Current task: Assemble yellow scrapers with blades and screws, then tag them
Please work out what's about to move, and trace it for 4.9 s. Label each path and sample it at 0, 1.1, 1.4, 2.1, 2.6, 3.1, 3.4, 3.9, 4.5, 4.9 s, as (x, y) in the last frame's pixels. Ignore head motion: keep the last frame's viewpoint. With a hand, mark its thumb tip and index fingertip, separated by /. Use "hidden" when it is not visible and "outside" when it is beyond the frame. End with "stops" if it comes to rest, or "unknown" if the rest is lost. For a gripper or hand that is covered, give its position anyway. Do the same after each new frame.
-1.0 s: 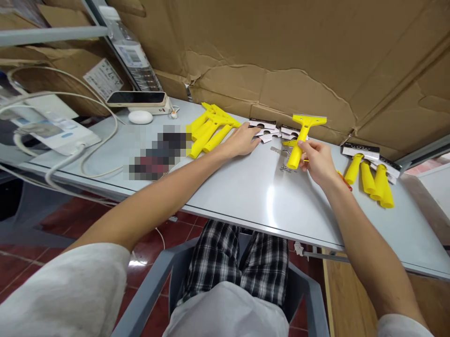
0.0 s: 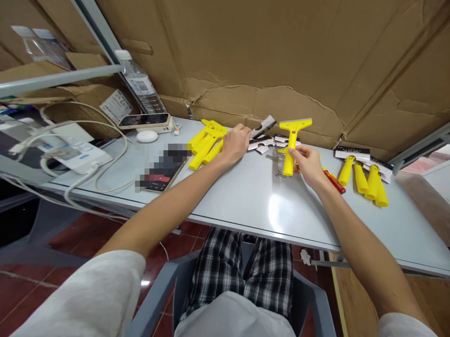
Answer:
assembled yellow scraper: (292, 146) (291, 146) (311, 135) (319, 138) (312, 143) (308, 143) (309, 140) (311, 141) (300, 139) (294, 141)
black and white card tag: (262, 127) (271, 151) (278, 155) (282, 156) (277, 152) (280, 153) (278, 154) (279, 149) stops
left hand: (251, 133)/(253, 136) (266, 148)/(262, 141) (272, 150)/(266, 149) (272, 157)/(275, 153) (277, 160)/(273, 149) (278, 160)/(274, 149) (279, 157)/(273, 151) (279, 159)/(268, 142) (278, 154)/(266, 150) (275, 155)/(259, 151)
right hand: (286, 149)/(289, 154) (286, 150)/(287, 153) (305, 138)/(303, 143) (309, 134)/(307, 143) (290, 147)/(290, 149) (288, 149)/(287, 152) (291, 145)/(284, 150) (285, 153)/(292, 143) (280, 152)/(280, 154) (275, 155)/(274, 161)

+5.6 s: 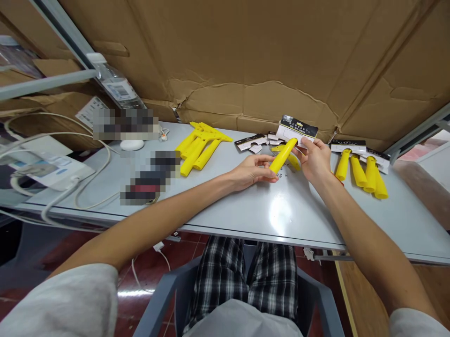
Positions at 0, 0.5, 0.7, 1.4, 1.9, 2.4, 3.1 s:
assembled yellow scraper: (287, 152) (273, 171) (272, 170) (267, 196) (262, 191) (353, 166) (353, 166)
black and white card tag: (297, 131) (270, 146) (263, 141) (257, 166) (260, 165) (356, 149) (356, 149)
left hand: (278, 177)/(278, 163) (268, 149)/(265, 143) (262, 143)/(258, 140) (248, 164)/(247, 165) (251, 155)/(251, 154) (245, 196)/(245, 180) (246, 197)/(245, 180)
right hand: (302, 135)/(306, 142) (273, 153)/(285, 140) (265, 163)/(276, 148) (261, 187)/(256, 175) (266, 184)/(265, 176) (275, 205)/(278, 185) (265, 183)/(269, 179)

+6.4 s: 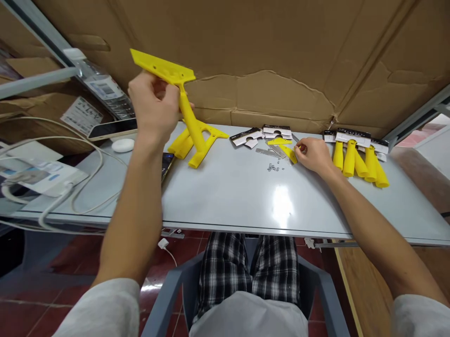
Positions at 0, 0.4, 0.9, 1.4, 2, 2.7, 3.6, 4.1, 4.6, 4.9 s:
yellow scraper handle: (186, 108) (255, 171) (252, 174) (252, 180) (255, 183) stops
steel scraper blade: (267, 153) (267, 153) (267, 153) (280, 152) (279, 151) (273, 143) (268, 145) (264, 155) (266, 151) (266, 149)
left hand: (183, 94)/(184, 88) (261, 153)/(258, 151) (261, 156)/(258, 153) (263, 162)/(258, 153) (266, 164)/(261, 153) (268, 166)/(263, 155) (271, 164)/(263, 154) (270, 162)/(261, 152) stops
right hand: (298, 148)/(298, 150) (296, 151)/(295, 153) (292, 153)/(288, 152) (288, 153)/(288, 153) (288, 154)/(286, 156) (289, 145)/(288, 153) (279, 149)/(278, 157) (277, 155)/(278, 152) (273, 157)/(281, 158) (273, 157)/(280, 158)

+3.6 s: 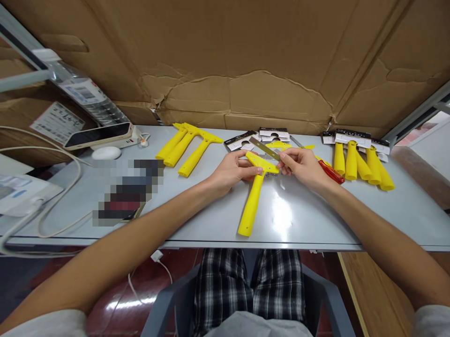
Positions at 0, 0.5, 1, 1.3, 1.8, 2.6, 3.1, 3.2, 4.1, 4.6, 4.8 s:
yellow scraper handle: (255, 193) (254, 191) (254, 191) (255, 191) (256, 194) (260, 199) (261, 199) (261, 199) (262, 198) stops
steel scraper blade: (265, 149) (261, 160) (263, 155) (263, 154) (262, 154) (263, 160) stops
left hand: (268, 170)/(259, 159) (267, 168)/(258, 157) (267, 167)/(259, 156) (267, 167)/(260, 155) (270, 169)/(262, 155) (252, 158)/(250, 149) (251, 157)/(248, 147) (251, 158)/(248, 147) (253, 157)/(250, 152) (253, 159)/(255, 163) (255, 160)/(256, 166)
right hand: (277, 154)/(276, 162) (275, 160)/(276, 156) (271, 162)/(279, 162) (270, 162)/(278, 163) (271, 163)/(275, 162) (271, 161)/(271, 160) (274, 164)/(278, 171) (274, 165)/(278, 171) (274, 165)/(278, 172) (272, 160)/(274, 170) (271, 164)/(276, 172)

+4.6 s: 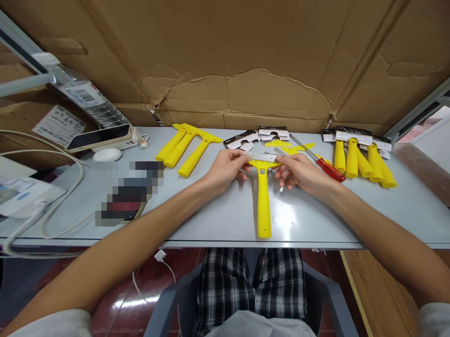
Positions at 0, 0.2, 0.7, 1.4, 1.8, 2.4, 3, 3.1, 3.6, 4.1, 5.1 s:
yellow plastic clamp plate: (292, 150) (292, 150) (292, 150) (293, 153) (292, 152) (287, 147) (285, 150) (285, 150) (281, 146) (276, 148) (275, 147)
left hand: (253, 158)/(254, 162) (254, 159)/(255, 165) (262, 164)/(259, 169) (256, 161)/(256, 166) (255, 162)/(256, 167) (256, 162)/(256, 168) (257, 162)/(257, 168) (258, 163)/(257, 169) (260, 163)/(258, 169) (262, 164)/(258, 170) (268, 169)/(265, 167)
right hand: (272, 159)/(274, 169) (271, 163)/(276, 171) (270, 165)/(275, 171) (300, 151)/(299, 152) (297, 158)/(297, 159) (287, 153)/(291, 145) (283, 154)/(290, 154) (283, 155)/(290, 147) (286, 147)/(287, 150) (287, 145)/(287, 152) (286, 147)/(287, 148)

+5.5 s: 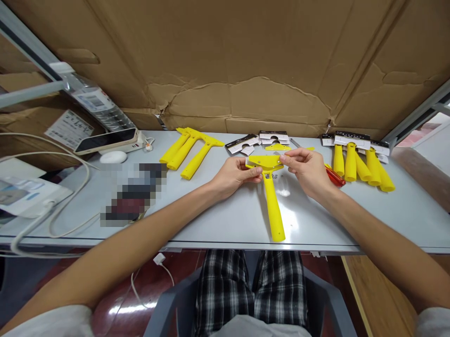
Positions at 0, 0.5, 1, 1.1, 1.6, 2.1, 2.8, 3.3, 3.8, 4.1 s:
left hand: (267, 170)/(265, 167) (266, 168)/(264, 168) (266, 167)/(262, 169) (266, 168)/(262, 169) (267, 170)/(265, 169) (259, 166)/(262, 169) (258, 164)/(262, 168) (256, 163)/(257, 166) stops
right hand: (278, 157)/(284, 156) (273, 162)/(280, 160) (280, 152)/(281, 155) (277, 156)/(277, 159) (272, 162)/(273, 170) (272, 163)/(273, 169) (273, 167)/(275, 172) (275, 164)/(278, 169) (275, 160)/(278, 169) (276, 164)/(279, 170)

